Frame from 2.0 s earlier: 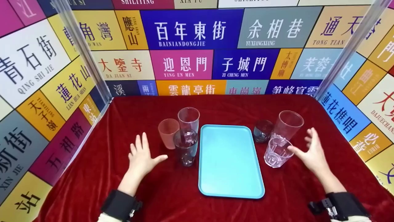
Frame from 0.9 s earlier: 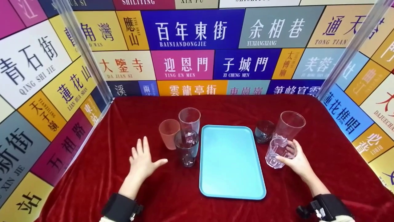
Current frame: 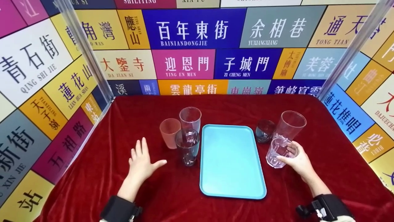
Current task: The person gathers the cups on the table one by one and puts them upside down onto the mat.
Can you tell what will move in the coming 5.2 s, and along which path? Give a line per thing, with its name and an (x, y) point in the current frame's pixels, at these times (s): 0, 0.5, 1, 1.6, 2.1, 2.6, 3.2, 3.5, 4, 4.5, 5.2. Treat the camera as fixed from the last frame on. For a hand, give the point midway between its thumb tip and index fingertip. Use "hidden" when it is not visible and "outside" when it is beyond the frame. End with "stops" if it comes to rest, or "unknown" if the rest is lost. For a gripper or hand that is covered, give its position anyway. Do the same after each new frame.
short clear faceted glass: (280, 153) (280, 150) (270, 143) (255, 137) (241, 143) (239, 146) (237, 146) (232, 145) (221, 172) (224, 153) (216, 134)
right hand: (288, 146) (293, 143) (283, 137) (268, 132) (255, 141) (249, 144) (248, 144) (262, 142) (297, 147) (299, 148) (306, 149)

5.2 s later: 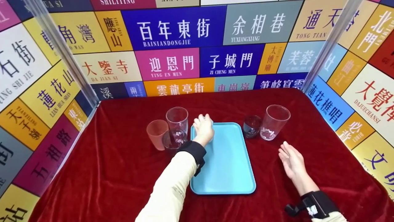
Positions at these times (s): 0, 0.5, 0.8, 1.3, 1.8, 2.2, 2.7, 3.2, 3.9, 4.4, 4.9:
tall clear glass: (274, 123) (274, 123) (274, 123) (274, 123) (274, 123) (273, 123) (273, 122) (276, 124) (259, 129) (237, 142) (221, 150)
left hand: (212, 118) (212, 117) (211, 118) (221, 121) (224, 161) (211, 170) (204, 170) (203, 171) (210, 165) (214, 155) (217, 154)
right hand: (291, 141) (292, 140) (291, 141) (296, 132) (289, 116) (285, 112) (283, 112) (286, 112) (270, 116) (254, 127) (242, 136)

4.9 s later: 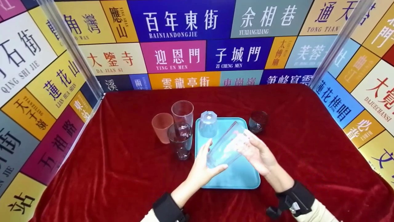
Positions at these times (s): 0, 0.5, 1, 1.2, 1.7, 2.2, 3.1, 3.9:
tall clear glass: (228, 145) (227, 146) (221, 137) (216, 131) (209, 140) stops
left hand: (223, 148) (225, 150) (216, 141) (211, 133) (214, 127) (221, 127) (222, 127) (194, 107)
right hand: (249, 131) (248, 132) (253, 131) (268, 127) (283, 125) (282, 128) (280, 132) (284, 131)

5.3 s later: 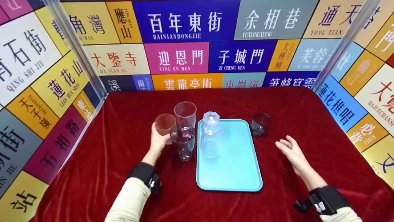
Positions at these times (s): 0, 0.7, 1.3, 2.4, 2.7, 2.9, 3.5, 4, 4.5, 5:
frosted pink cup: (166, 128) (164, 127) (152, 110) (198, 116) (210, 130) (215, 138) (221, 153) (223, 153) (232, 147) (233, 152)
left hand: (169, 124) (167, 121) (155, 105) (197, 108) (205, 119) (210, 127) (216, 145) (219, 146) (233, 160) (218, 151)
right hand: (286, 135) (284, 138) (284, 136) (280, 134) (272, 133) (265, 134) (245, 144) (236, 153) (246, 145) (241, 141)

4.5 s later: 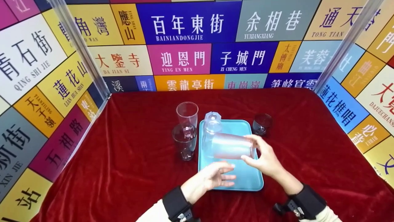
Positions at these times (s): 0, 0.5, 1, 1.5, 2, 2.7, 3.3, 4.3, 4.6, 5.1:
frosted pink cup: (233, 147) (234, 152) (214, 162) stops
tall smoky gray glass: (185, 142) (185, 142) (185, 142) (185, 142) (185, 142) (185, 142) (187, 137) (187, 137) (187, 137) (189, 123)
left hand: (234, 160) (219, 150) (200, 134) (183, 135) (179, 135) (179, 135) (185, 137) (188, 135) (186, 134) (184, 121)
right hand: (247, 144) (242, 141) (215, 152) (211, 151) (211, 151) (224, 137) (273, 129) (278, 133) stops

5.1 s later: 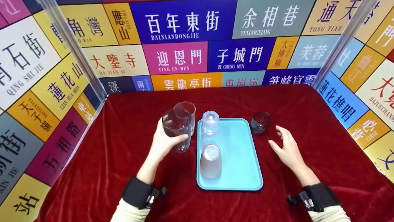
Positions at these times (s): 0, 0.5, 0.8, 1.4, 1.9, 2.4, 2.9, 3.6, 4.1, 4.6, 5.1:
tall smoky gray glass: (177, 130) (197, 115) (218, 118) (226, 124) (228, 125) (247, 110) (239, 120) (236, 120) stops
left hand: (181, 122) (198, 107) (214, 108) (221, 114) (224, 114) (201, 116) (185, 127) (174, 135) (174, 135) (174, 138) (175, 140)
right hand: (276, 131) (265, 127) (253, 126) (238, 130) (241, 131) (260, 114) (247, 113) (235, 108) (234, 105) (269, 97) (274, 115)

